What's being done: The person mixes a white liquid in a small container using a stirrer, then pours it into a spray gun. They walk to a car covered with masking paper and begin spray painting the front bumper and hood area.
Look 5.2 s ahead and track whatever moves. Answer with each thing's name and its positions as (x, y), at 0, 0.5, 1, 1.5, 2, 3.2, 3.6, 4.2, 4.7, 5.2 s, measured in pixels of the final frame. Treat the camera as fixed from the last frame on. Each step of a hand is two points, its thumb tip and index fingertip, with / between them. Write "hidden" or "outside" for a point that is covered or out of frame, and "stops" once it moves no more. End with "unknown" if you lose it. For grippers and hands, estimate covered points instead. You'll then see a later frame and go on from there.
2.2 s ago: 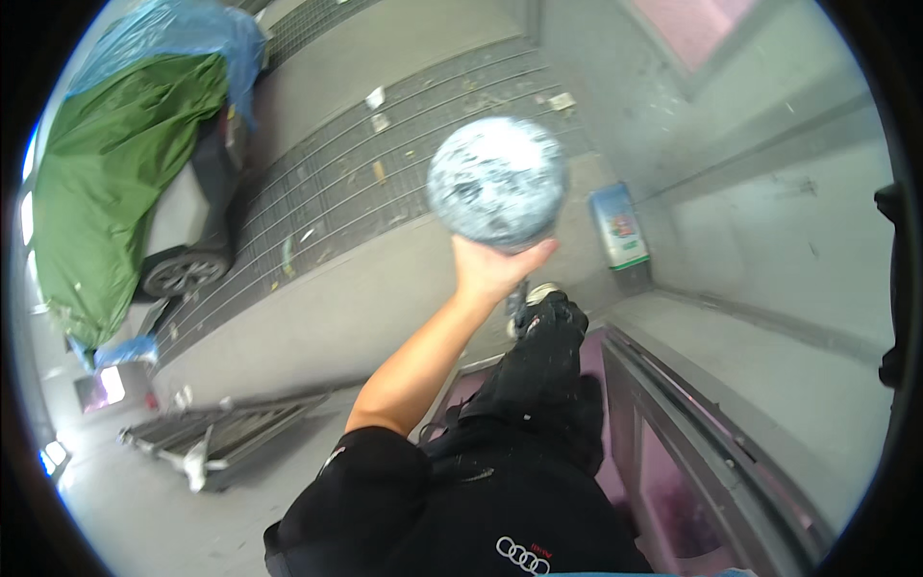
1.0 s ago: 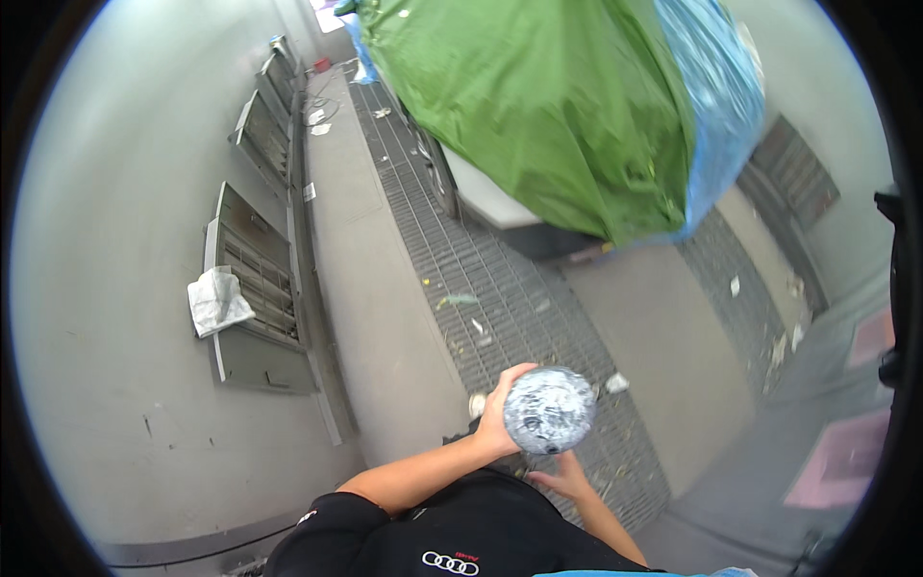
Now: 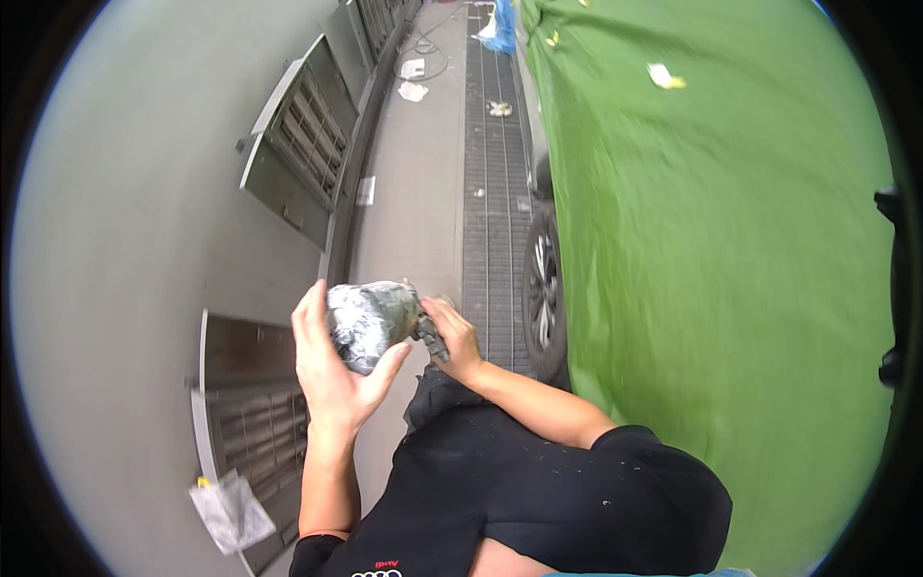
paint-stained spray gun with cup: (397, 320) (452, 88) (433, 32) outside outside outside outside outside outside outside
long gray air hose: (425, 46) (425, 46) (425, 46) (425, 46) (425, 46) (425, 46) (425, 46) (425, 46) (559, 16) outside
left hand: (409, 349)/(324, 284) (448, 66)/(433, 30) outside outside outside outside outside outside (572, 22)/(570, 23) outside
right hand: (430, 331)/(428, 301) (467, 136)/(468, 112) (453, 37)/(447, 26) outside outside outside outside outside outside outside

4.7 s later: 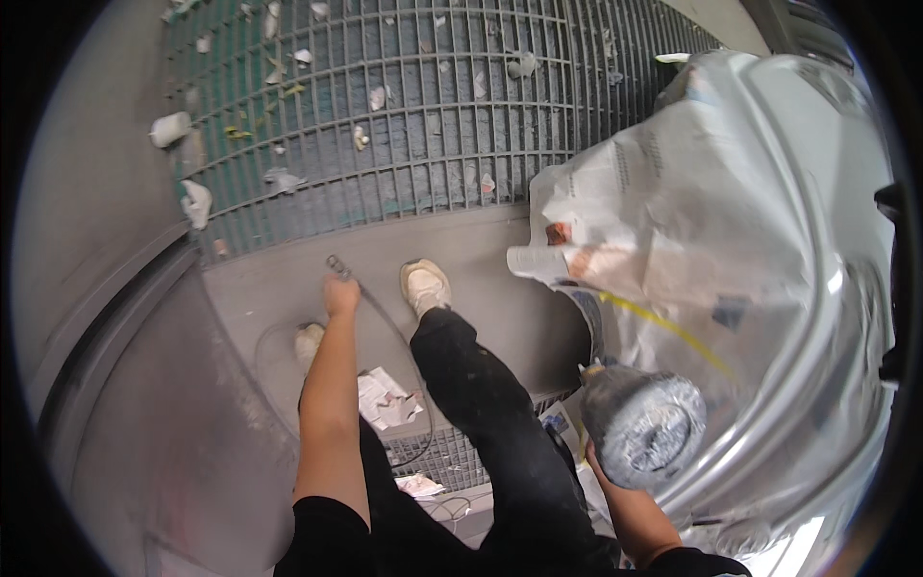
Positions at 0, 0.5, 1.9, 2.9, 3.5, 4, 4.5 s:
paint-stained spray gun with cup: (635, 418) (707, 393) hidden hidden hidden hidden hidden
long gray air hose: (411, 361) (303, 372) hidden hidden outside outside outside
left hand: (345, 276)/(341, 281) (191, 197)/(192, 186) unknown
right hand: (635, 388)/(646, 372) (706, 320)/(705, 313) unknown

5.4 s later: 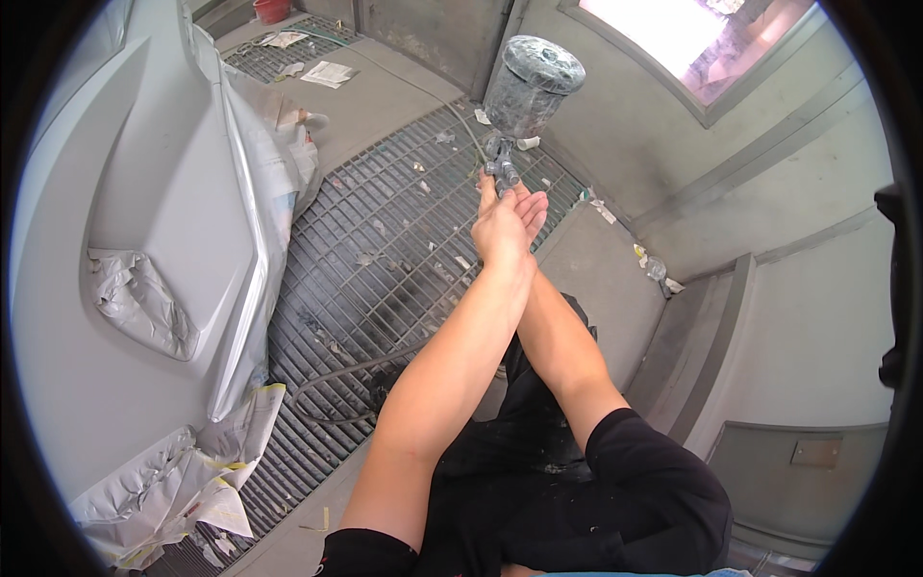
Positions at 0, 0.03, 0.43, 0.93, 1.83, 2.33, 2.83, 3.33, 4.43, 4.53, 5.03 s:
paint-stained spray gun with cup: (511, 127) (510, 127) (513, 126) (512, 128) (506, 130) (512, 130) (526, 133) (445, 141) (320, 303) (333, 281) (326, 252)
long gray air hose: (372, 364) (372, 363) (370, 368) (375, 361) (374, 366) (373, 372) (455, 338) (356, 454) (370, 483) (373, 469) (380, 480)
left hand: (510, 189)/(519, 187) (508, 189)/(518, 186) (512, 193)/(526, 192) (512, 187)/(500, 174) (510, 190)/(498, 176) (500, 214)/(511, 221) (442, 354)/(431, 352) (272, 485)/(278, 489) (358, 525)/(356, 539) (357, 512)/(354, 526) (352, 519)/(350, 532)
right hand: (490, 189)/(483, 200) (490, 189)/(484, 200) (492, 173)/(486, 185) (526, 200)/(514, 184) (530, 194)/(516, 181) (487, 177)/(486, 181) (492, 175)/(492, 177) (425, 201)/(409, 199) (324, 359)/(327, 354) (337, 332)/(340, 329) (332, 307)/(334, 306)

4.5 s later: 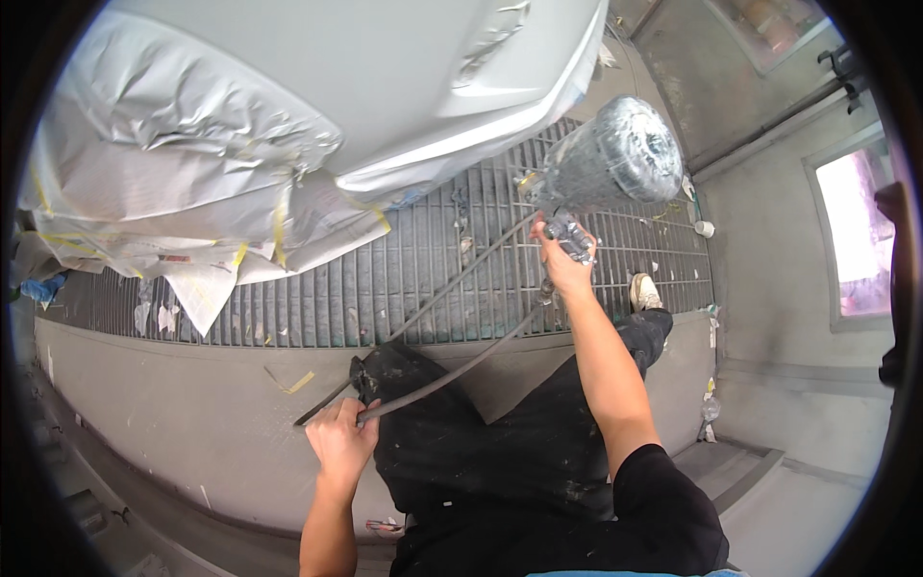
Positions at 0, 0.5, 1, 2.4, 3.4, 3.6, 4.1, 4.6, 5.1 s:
paint-stained spray gun with cup: (577, 185) (609, 158) (482, 200) (723, 129) hidden hidden hidden hidden hidden
long gray air hose: (450, 376) (458, 392) (421, 452) (475, 471) (538, 506) (551, 485) outside (578, 574) outside
left hand: (374, 405)/(358, 417) (364, 409)/(349, 420) (325, 451)/(316, 465) (370, 428)/(357, 444) (402, 428)/(382, 443) (396, 427)/(377, 442) (344, 450)/(334, 463) (415, 449)/(392, 461) (423, 501)/(378, 480)
right hand: (536, 226)/(538, 227) (566, 201)/(565, 203) (451, 268)/(449, 259) (655, 186)/(650, 174) (814, 85)/(797, 89) (799, 31)/(797, 48) unknown

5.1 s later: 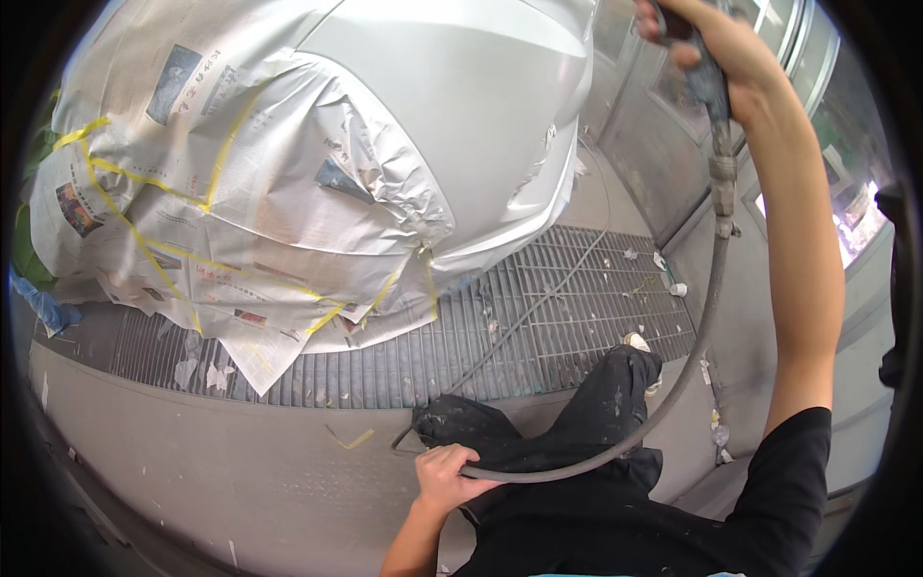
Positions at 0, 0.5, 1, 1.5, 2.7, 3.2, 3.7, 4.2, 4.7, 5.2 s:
paint-stained spray gun with cup: (692, 43) (678, 22) (718, 77) (158, 103) (595, 205) (619, 143) (590, 179) (635, 123) (616, 149) (647, 109)
long gray air hose: (656, 418) (675, 359) (627, 373) (558, 359) (620, 337) (641, 303) (669, 342) (661, 293) (666, 308) (667, 272)
left hand: (507, 474)/(470, 463) (514, 461)/(481, 447) (464, 448)/(445, 458) (452, 422)/(442, 440) (556, 379)/(561, 392) (598, 382)/(581, 396) (600, 432)/(571, 457) (610, 373)/(593, 388) (605, 412)/(585, 434) (609, 369)/(592, 382)
right hand: outside outside (700, 96)/(698, 104) (291, 46)/(299, 46) (590, 238)/(589, 234) (612, 165)/(609, 166) (594, 205)/(590, 207) (625, 140)/(625, 144) (618, 174)/(609, 173) (636, 122)/(633, 125)

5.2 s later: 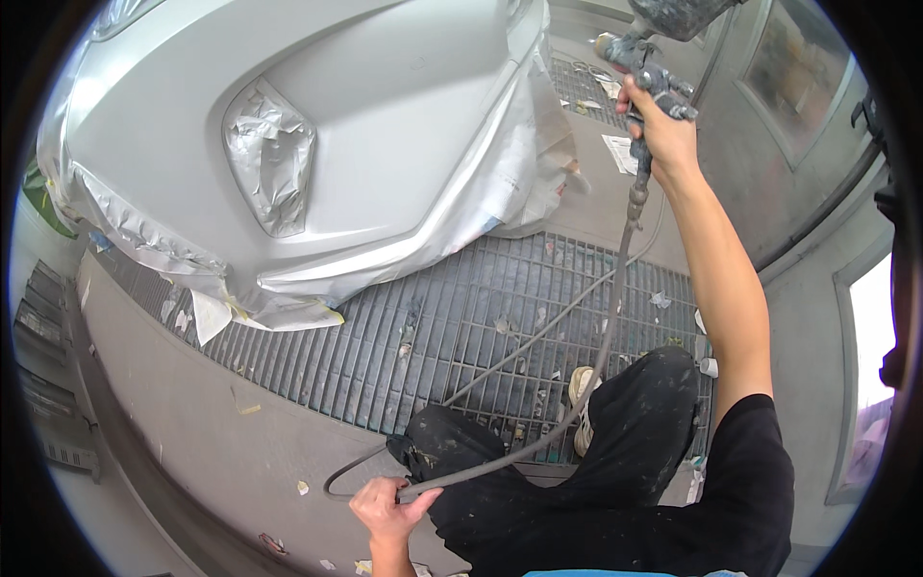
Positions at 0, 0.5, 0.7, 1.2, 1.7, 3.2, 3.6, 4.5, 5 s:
paint-stained spray gun with cup: (649, 52) (464, 52) (473, 22) outside hidden outside outside outside outside
long gray air hose: (570, 418) (527, 475) (540, 470) (753, 303) hidden outside outside (689, 7) (725, 106)
left hand: (439, 487)/(399, 490) (425, 528)/(389, 533) (440, 518)/(400, 523) (512, 505)/(452, 510) outside (798, 248)/(788, 288) (755, 114)/(754, 135) (723, 129)/(725, 140) (760, 244)/(766, 270)
right hand: (622, 77)/(621, 85) (441, 95)/(431, 100) (400, 2)/(390, 29) outside/(667, 6) unknown

